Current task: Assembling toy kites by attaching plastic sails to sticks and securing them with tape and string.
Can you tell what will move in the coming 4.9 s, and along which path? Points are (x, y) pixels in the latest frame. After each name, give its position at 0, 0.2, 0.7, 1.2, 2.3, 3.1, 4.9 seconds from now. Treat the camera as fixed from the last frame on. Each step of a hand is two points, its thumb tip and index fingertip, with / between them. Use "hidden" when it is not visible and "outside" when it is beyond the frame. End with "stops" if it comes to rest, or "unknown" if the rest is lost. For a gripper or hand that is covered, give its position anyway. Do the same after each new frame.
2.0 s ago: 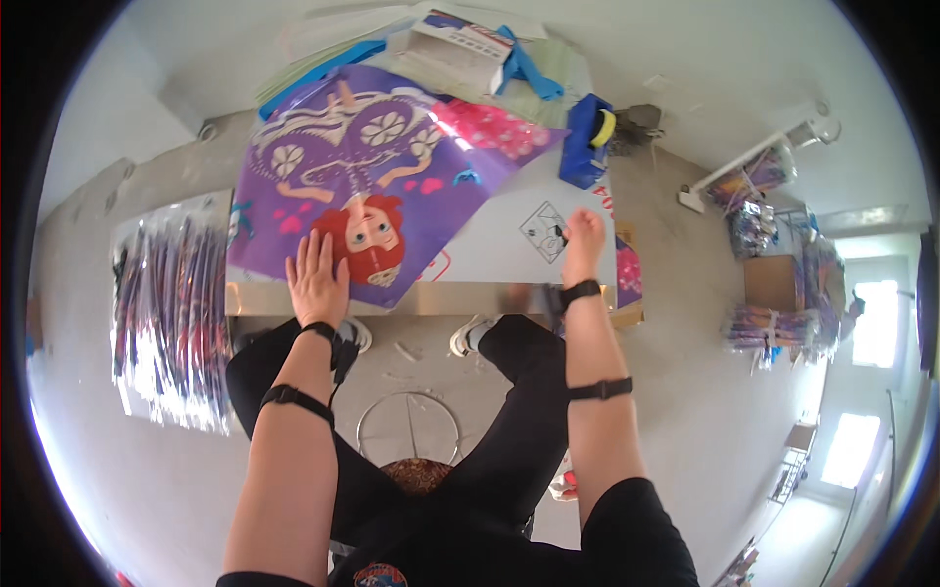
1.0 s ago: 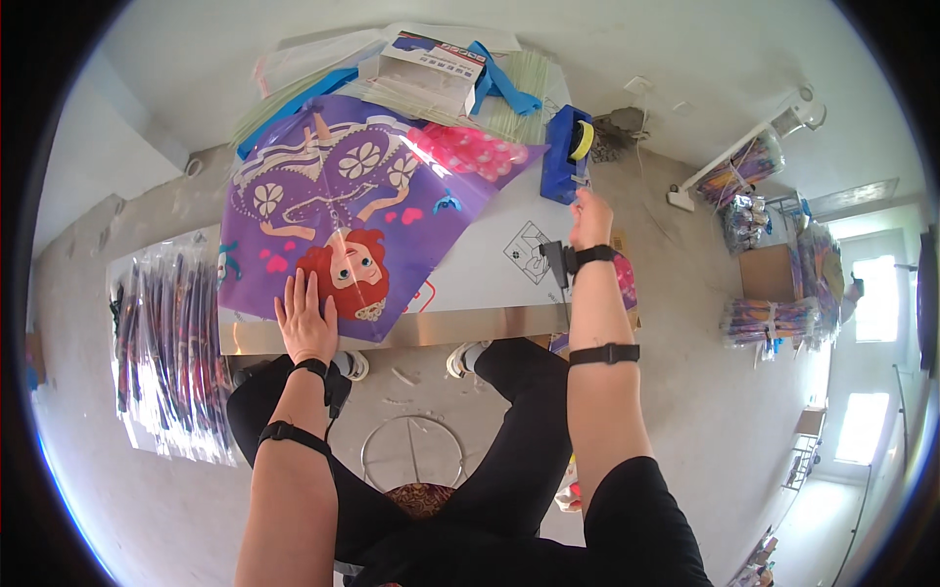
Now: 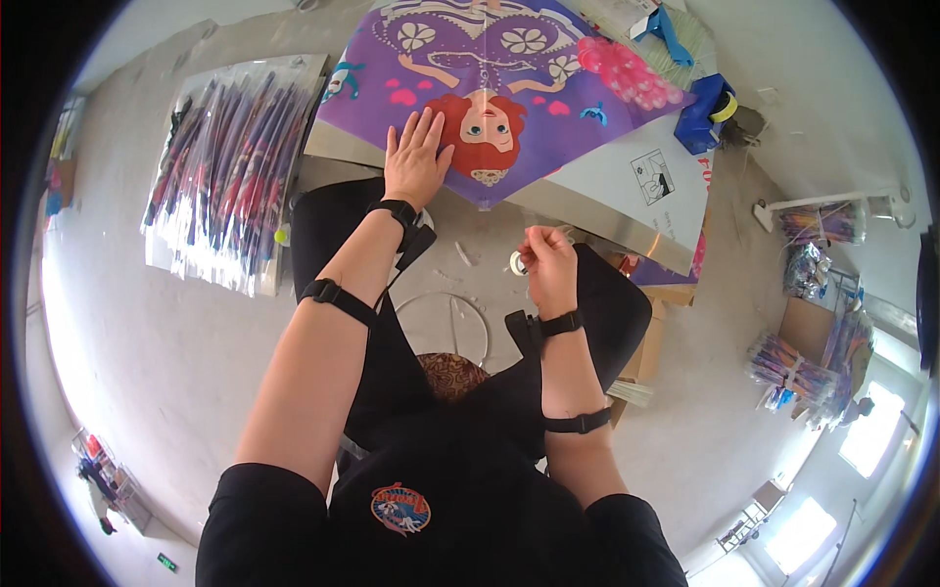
purple princess kite sail: (485, 81) (484, 88) (484, 96) (481, 98) (484, 99) (482, 93) (682, 339)
short clear tape piece: (526, 227) (500, 221) (489, 205) (489, 203) (489, 209) (486, 204) (903, 359)
left hand: (448, 146)/(440, 115) (432, 172)/(424, 171) (454, 181)/(482, 200) (467, 185)/(491, 200) (488, 196)/(495, 201) (487, 191)/(487, 204) (877, 400)/(912, 305)
right hand: (535, 228)/(530, 231) (508, 226)/(505, 230) (495, 215)/(491, 220) (493, 215)/(489, 221) (490, 221)/(486, 224) (499, 238)/(494, 235) (861, 399)/(855, 382)

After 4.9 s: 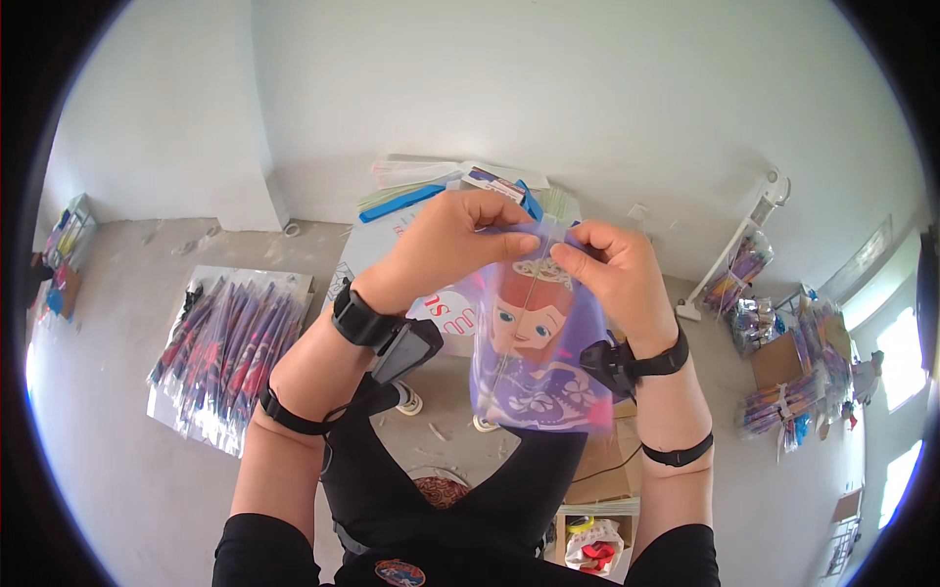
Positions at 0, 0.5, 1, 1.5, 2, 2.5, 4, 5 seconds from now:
purple princess kite sail: (536, 338) (487, 376) (470, 373) (471, 374) (485, 367) (499, 355) (415, 316) (409, 313)
short clear tape piece: (552, 229) (577, 234) (565, 250) (567, 252) (568, 248) (554, 258) hidden hidden
left hand: (530, 243)/(530, 218) (554, 251)/(553, 251) (549, 256)/(552, 256) (553, 253)/(554, 257) (544, 257)/(549, 254) (549, 272)/(539, 262) (352, 258)/(352, 244) (390, 311)/(383, 290)
right hand: (557, 255)/(562, 258) (587, 238)/(591, 231) (579, 260)/(581, 249) (578, 270)/(576, 257) (590, 262)/(595, 247) (564, 249)/(570, 263) (501, 348)/(506, 329) (519, 341)/(520, 322)

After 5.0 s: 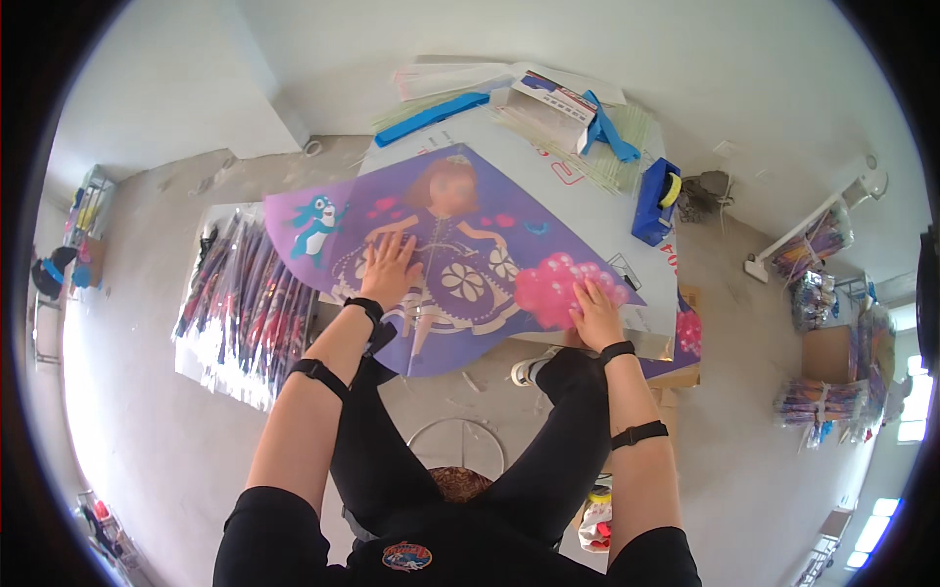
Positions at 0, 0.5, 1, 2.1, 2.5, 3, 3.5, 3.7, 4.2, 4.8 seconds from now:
thin kite stick with connector: hidden hidden hidden (555, 156) (559, 155) (552, 239) (567, 234) stops
thin kite stick with connector: hidden hidden (548, 145) (524, 228) stops
thin kite stick with connector: hidden hidden (548, 145) (521, 225) stops
right hand: (574, 310)/(578, 284) (596, 239)/(599, 232) (591, 171)/(595, 172) (598, 178)/(597, 179) (599, 174)/(598, 174) (597, 273)/(598, 275) (609, 268)/(609, 270) stops

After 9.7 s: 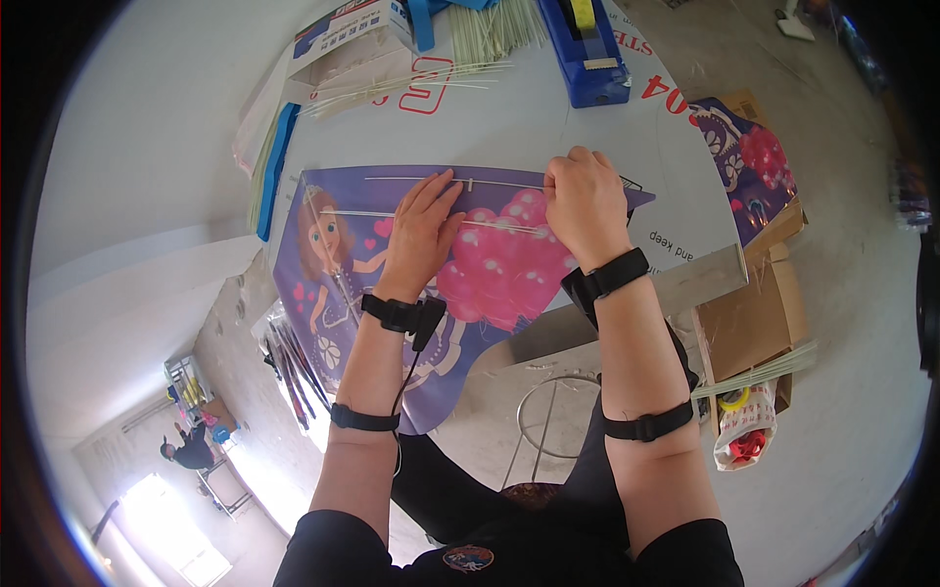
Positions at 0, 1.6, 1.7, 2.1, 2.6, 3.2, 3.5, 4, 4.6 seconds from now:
thin kite stick with connector: hidden (469, 179) (468, 179) (467, 181) (443, 202) stops
thin kite stick with connector: (452, 222) (452, 222) (452, 222) (452, 222) (374, 250) (540, 327) (601, 300) (609, 295) (613, 313)
long clear tape strip: hidden hidden hidden hidden hidden (606, 56) (604, 55) (603, 62) (627, 316)

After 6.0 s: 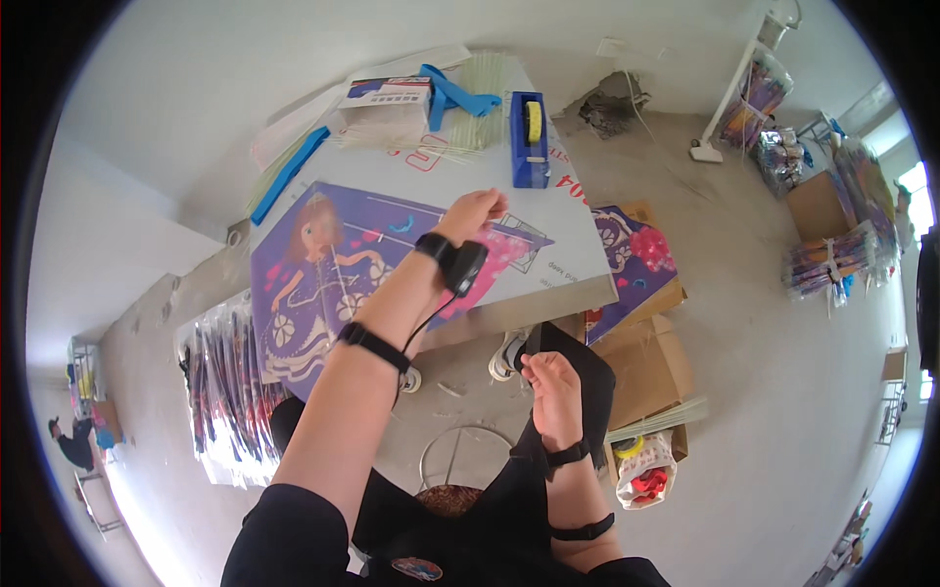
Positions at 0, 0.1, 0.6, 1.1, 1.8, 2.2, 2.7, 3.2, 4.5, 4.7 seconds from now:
long clear tape strip: (523, 271) (529, 266) (533, 281) (510, 276) (447, 215) stops
left hand: (487, 193)/(495, 210) (520, 167)/(532, 184) (534, 163)/(535, 174) (487, 167)/(482, 172) (339, 194)/(333, 193) (346, 192)/(343, 193) (354, 193)/(350, 192) (348, 190)/(345, 191) (356, 198)/(352, 196) (357, 198)/(352, 196)
right hand: (537, 360)/(536, 363) (537, 363)/(535, 363) (534, 401)/(534, 401) (538, 388)/(540, 390) (545, 242)/(550, 241) (545, 240)/(544, 241) (548, 243)/(551, 244) stops

